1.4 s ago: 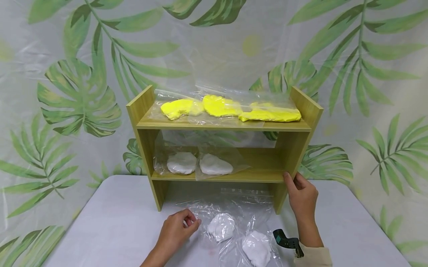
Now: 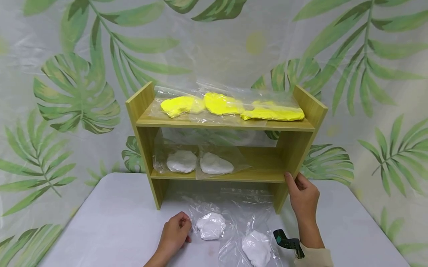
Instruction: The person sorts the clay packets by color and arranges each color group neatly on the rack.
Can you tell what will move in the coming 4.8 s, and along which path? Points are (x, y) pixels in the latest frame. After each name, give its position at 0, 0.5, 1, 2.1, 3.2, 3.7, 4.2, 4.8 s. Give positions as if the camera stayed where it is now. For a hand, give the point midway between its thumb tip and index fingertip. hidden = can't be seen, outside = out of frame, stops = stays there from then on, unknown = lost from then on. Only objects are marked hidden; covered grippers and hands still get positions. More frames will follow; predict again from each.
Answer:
white clay packet in clear bag: (211, 225) (204, 224) (206, 225) (202, 228) (203, 222) (215, 234) (226, 246) (228, 218)
left hand: (193, 222) (193, 217) (197, 226) (195, 219) (197, 214) (208, 223) (217, 230) (219, 206)

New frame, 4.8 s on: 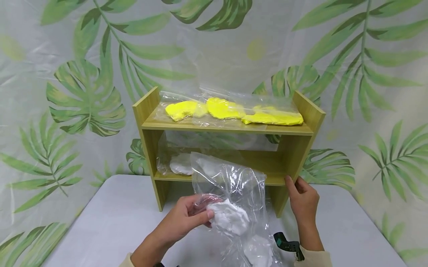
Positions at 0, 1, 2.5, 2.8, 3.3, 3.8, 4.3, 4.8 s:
white clay packet in clear bag: (229, 217) (238, 160) (235, 162) stops
left hand: (220, 206) (232, 156) (226, 158) (225, 156) (219, 159) (216, 175) (218, 195) (222, 210)

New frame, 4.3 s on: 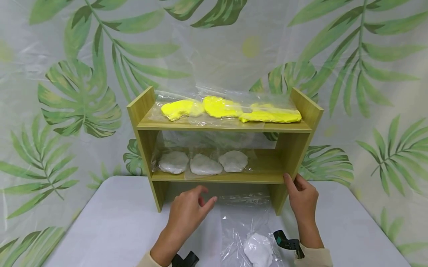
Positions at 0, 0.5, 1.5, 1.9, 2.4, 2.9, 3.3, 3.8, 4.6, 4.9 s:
white clay packet in clear bag: (257, 250) (257, 250) (257, 250) (257, 250) (257, 250) (252, 249) (243, 246) (240, 242) (237, 244) (242, 244)
left hand: (216, 195) (220, 210) (229, 243) (231, 249) (234, 248) (227, 244) (222, 236) (223, 232) (231, 226) (232, 230)

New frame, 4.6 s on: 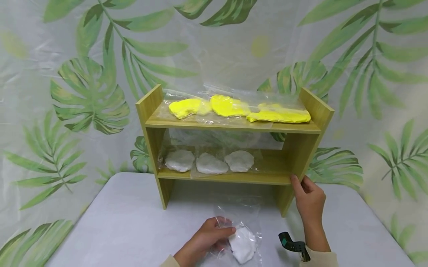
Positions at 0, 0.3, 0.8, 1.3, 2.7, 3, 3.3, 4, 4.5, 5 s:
white clay packet in clear bag: (242, 244) (246, 244) (240, 244) (243, 242) (259, 249) (262, 253) (259, 251) (257, 236) (260, 203) (262, 180)
left hand: (235, 226) (237, 230) (233, 226) (241, 227) (255, 238) (257, 242) (255, 239) (253, 220) (256, 186) (257, 162)

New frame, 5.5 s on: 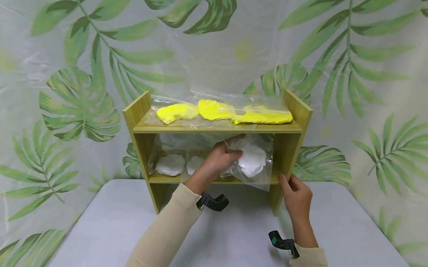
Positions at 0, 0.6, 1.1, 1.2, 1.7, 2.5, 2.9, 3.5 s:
white clay packet in clear bag: (251, 160) (260, 154) (260, 159) (260, 161) (263, 164) (259, 163) stops
left hand: (247, 143) (253, 141) (256, 149) (256, 152) (255, 157) (240, 146) (225, 154) (203, 166)

